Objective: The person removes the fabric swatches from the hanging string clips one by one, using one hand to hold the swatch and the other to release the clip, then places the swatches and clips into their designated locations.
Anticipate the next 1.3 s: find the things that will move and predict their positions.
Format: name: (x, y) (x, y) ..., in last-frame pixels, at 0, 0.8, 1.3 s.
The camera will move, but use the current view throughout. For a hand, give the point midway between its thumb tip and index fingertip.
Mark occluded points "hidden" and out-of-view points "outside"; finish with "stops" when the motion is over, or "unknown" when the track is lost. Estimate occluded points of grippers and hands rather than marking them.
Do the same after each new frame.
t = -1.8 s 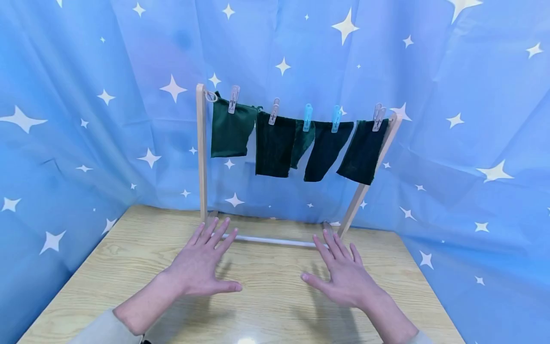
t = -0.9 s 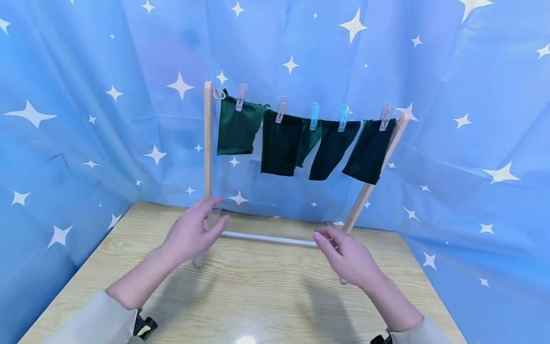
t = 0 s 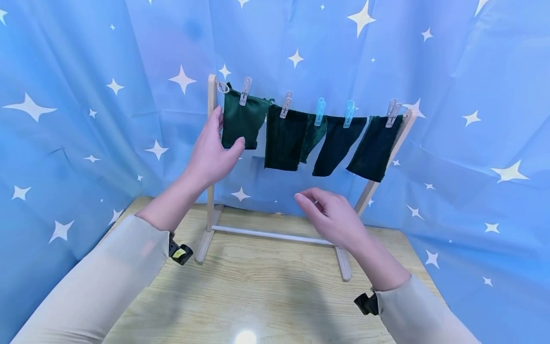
right hand: (303, 198) (288, 141) (258, 90)

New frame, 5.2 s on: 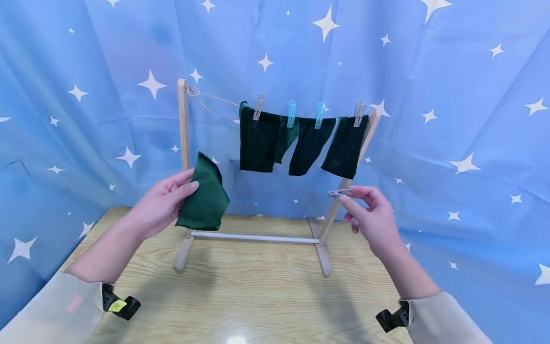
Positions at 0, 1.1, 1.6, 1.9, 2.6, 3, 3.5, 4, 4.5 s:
green square fabric swatch: (204, 196) (152, 226) (147, 229) (146, 232) (141, 241) (136, 241) (138, 240) (131, 237) (131, 234)
clear pinkish clothespin: (339, 193) (364, 245) (358, 248) stops
left hand: (205, 175) (150, 210) (148, 211) (147, 216) (139, 227) (131, 231) (140, 248) (134, 244) (143, 241)
right hand: (351, 194) (375, 242) (369, 250) stops

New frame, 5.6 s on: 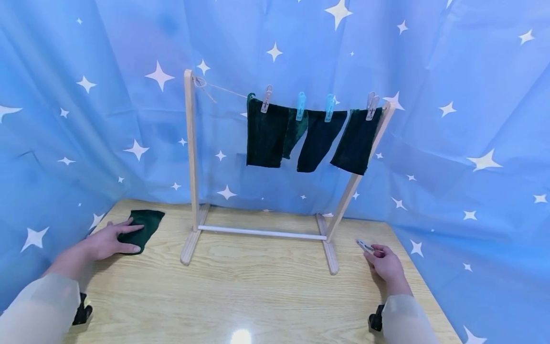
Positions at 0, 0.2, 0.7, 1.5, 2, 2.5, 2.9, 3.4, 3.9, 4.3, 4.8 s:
green square fabric swatch: (140, 229) (141, 229) (138, 229) (122, 230) (122, 230) (122, 230) (122, 230) (122, 230) (122, 230) hidden hidden
left hand: (146, 238) (146, 238) (145, 235) (165, 202) (198, 189) (236, 155) (254, 125) (268, 118) (264, 123) (260, 123) (260, 121)
right hand: (377, 250) (377, 250) (377, 249) (386, 227) (364, 196) (324, 159) (298, 125) (273, 89) (270, 88) (274, 96) (275, 100)

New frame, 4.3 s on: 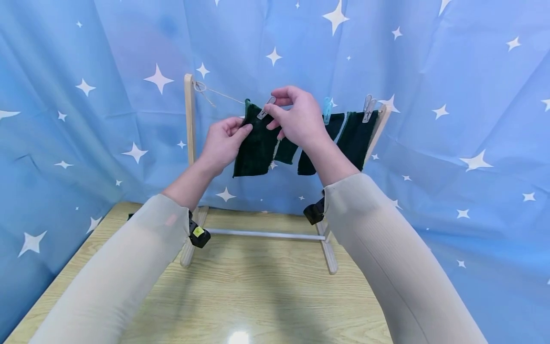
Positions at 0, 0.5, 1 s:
right hand: (273, 99) (274, 103) (287, 97)

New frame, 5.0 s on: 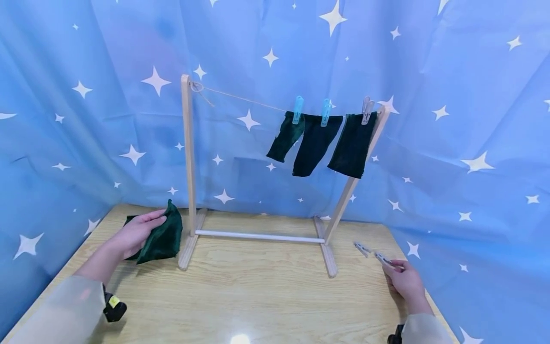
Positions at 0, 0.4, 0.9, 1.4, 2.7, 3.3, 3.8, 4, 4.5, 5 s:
dark green rectangular fabric swatch: (163, 236) (167, 243) (166, 246) (169, 247) stops
left hand: (172, 214) (170, 221) (165, 226) (179, 254) (191, 236) (182, 225) (213, 209) (232, 196) (268, 151) (289, 128)
right hand: (396, 263) (396, 264) (396, 264) (397, 265) (396, 265) (400, 261) (395, 224) (384, 201) (350, 137) (313, 97)

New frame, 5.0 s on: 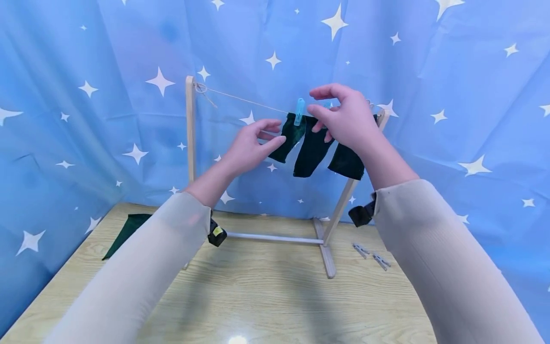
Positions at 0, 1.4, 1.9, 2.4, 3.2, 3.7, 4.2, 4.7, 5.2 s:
small narrow green fabric swatch: (288, 139) (287, 144) (280, 143) (263, 158) (233, 204) (224, 226) (217, 253) (213, 265) (213, 269)
translucent blue clothespin: (299, 112) (300, 118) (312, 111) (339, 156) (367, 250) (357, 264) (353, 262) stops
left hand: (290, 130) (296, 132) (290, 129) (270, 137) (238, 186) (229, 207) (224, 235) (218, 250) (220, 257)
right hand: (315, 99) (311, 107) (327, 102) (355, 152) (378, 249) (370, 267) (365, 267) stops

